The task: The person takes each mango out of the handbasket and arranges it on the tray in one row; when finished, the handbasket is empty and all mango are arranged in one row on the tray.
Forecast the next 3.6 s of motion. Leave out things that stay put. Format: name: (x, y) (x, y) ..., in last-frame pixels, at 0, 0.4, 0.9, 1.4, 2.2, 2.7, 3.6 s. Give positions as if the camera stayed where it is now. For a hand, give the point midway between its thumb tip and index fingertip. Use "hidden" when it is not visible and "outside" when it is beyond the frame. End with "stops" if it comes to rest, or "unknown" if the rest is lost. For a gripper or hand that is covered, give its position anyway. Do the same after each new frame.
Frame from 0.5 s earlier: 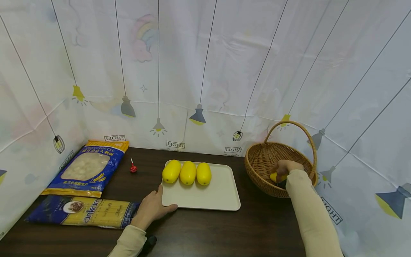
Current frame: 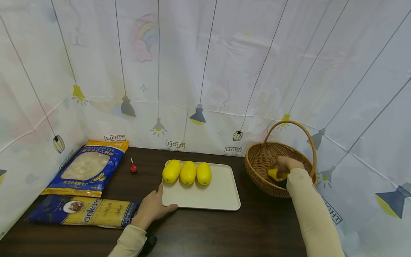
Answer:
yellow mango: (277, 174) (277, 168) (272, 161) (271, 156) (251, 154) (233, 161) (219, 177)
right hand: (280, 171) (276, 163) (268, 153) (268, 148) (250, 145) (234, 151) (223, 164)

